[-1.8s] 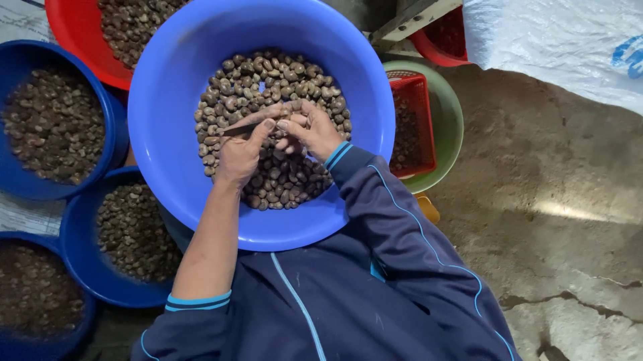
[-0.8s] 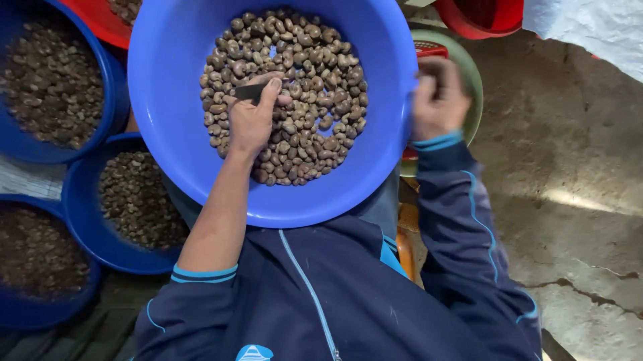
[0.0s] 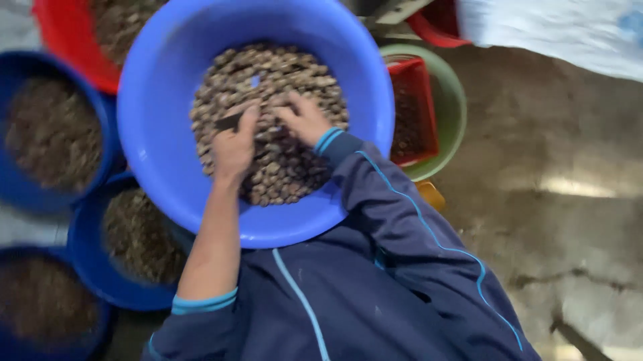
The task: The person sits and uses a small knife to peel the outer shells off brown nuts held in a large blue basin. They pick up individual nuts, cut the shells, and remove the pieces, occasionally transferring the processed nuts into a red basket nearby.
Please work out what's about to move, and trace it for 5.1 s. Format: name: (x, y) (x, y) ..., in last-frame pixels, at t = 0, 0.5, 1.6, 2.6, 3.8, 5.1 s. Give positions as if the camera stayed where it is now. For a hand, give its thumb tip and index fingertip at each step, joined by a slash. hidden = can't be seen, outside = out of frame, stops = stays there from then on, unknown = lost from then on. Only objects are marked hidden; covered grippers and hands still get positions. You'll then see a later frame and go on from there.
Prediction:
brown nut: hidden (271, 100) (259, 111) hidden hidden hidden
left hand: (255, 100)/(253, 101) (263, 112)/(268, 104) (251, 116)/(253, 106) (254, 114)/(265, 121) (255, 116)/(258, 111) (256, 112)/(261, 102)
right hand: (273, 110)/(275, 105) (275, 109)/(271, 89) (269, 113)/(265, 101) (431, 93)/(438, 87) (285, 118)/(289, 118) (272, 111)/(270, 108)

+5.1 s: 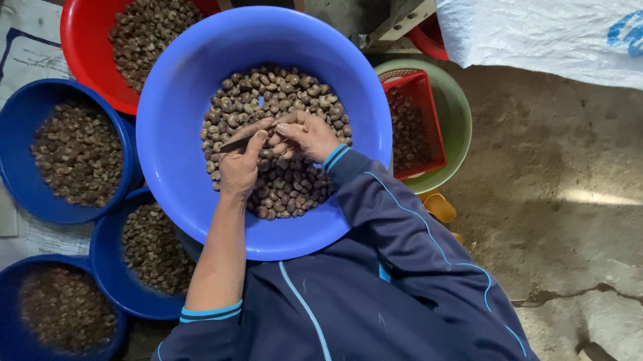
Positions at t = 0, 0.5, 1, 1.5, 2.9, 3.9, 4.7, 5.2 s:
brown nut: hidden hidden hidden hidden (280, 126) (300, 115) hidden hidden
right hand: (278, 126)/(277, 124) (413, 105)/(419, 100) (387, 108)/(386, 96) (322, 137)/(317, 117) (279, 128)/(291, 119) (295, 125)/(297, 116) (324, 122)/(323, 111) (287, 131)/(295, 121)

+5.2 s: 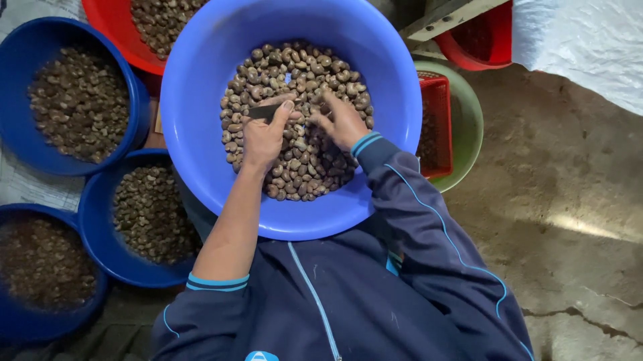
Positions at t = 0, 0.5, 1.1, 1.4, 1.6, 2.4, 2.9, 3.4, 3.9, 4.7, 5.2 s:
brown nut: hidden (304, 100) (304, 107) (307, 108) (308, 106) (328, 100) hidden hidden hidden hidden hidden
left hand: (289, 104)/(290, 98) (298, 102)/(302, 97) (296, 102)/(300, 95) (297, 104)/(300, 97) (293, 104)/(298, 97) (290, 104)/(294, 97) (291, 105)/(294, 106) (289, 105)/(290, 104) (293, 100)/(296, 111) (282, 100)/(278, 95) (286, 103)/(283, 95)
right hand: (311, 113)/(320, 104) (306, 109)/(306, 91) (302, 115)/(309, 99) (307, 116)/(314, 101) (308, 114)/(314, 101) (321, 107)/(336, 93) (455, 133)/(462, 130) (331, 117)/(331, 110) (301, 122)/(306, 108) (301, 111)/(307, 84) (292, 117)/(304, 86)

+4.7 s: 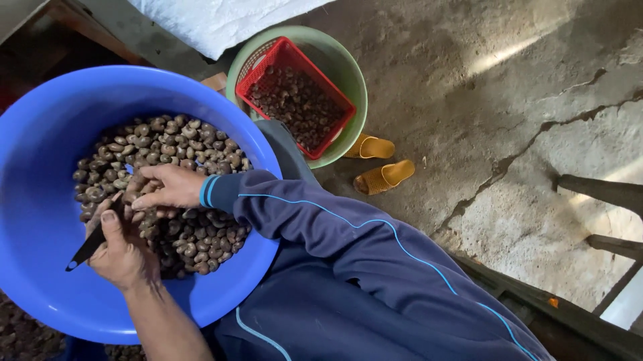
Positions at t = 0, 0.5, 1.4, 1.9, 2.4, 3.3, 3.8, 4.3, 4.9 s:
small black knife: (92, 242) (95, 241) (96, 246) (95, 245) (97, 244) (99, 236) (113, 236) (108, 236) (99, 241)
left hand: (108, 212)/(107, 206) (112, 212)/(110, 203) (113, 218)/(114, 205) (110, 212)/(109, 201) (111, 215)/(108, 201) (113, 213)/(124, 203) (120, 211)/(122, 205) (124, 208)/(126, 205) (111, 211)/(112, 199)
right hand: (135, 205)/(136, 167) (144, 207)/(137, 169) (133, 203)/(125, 187) (132, 202)/(131, 186) (143, 201)/(136, 187) (275, 87)/(283, 69) (167, 154)/(165, 152) (166, 179)/(168, 172) (152, 190)/(150, 178)

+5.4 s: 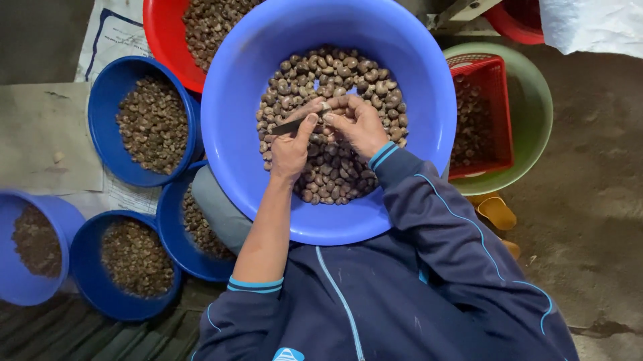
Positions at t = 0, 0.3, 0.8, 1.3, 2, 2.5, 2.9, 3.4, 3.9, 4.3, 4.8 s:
left hand: (313, 111)/(322, 103) (312, 112)/(319, 103) (309, 110)/(318, 101) (311, 111)/(318, 101) (312, 109)/(318, 103) (309, 108)/(315, 111) (310, 106)/(319, 111) (303, 110)/(309, 108) (312, 114)/(317, 107) (315, 109)/(321, 102) (312, 108)/(320, 99)
right hand: (326, 114)/(328, 104) (330, 116)/(334, 103) (331, 113)/(333, 102) (330, 116)/(329, 105) (330, 115)/(331, 101) (496, 93)/(503, 93) (493, 92)/(506, 83) (362, 115)/(364, 102) (337, 110)/(341, 98) (327, 119)/(331, 102) (328, 119)/(331, 101)

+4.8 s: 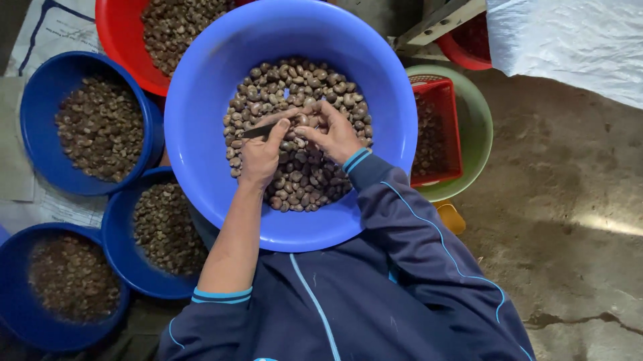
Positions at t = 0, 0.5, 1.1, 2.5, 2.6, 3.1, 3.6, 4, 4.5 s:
right hand: (301, 129)/(303, 112) (306, 131)/(310, 117) (447, 123)/(469, 115) (302, 128)/(302, 110) stops

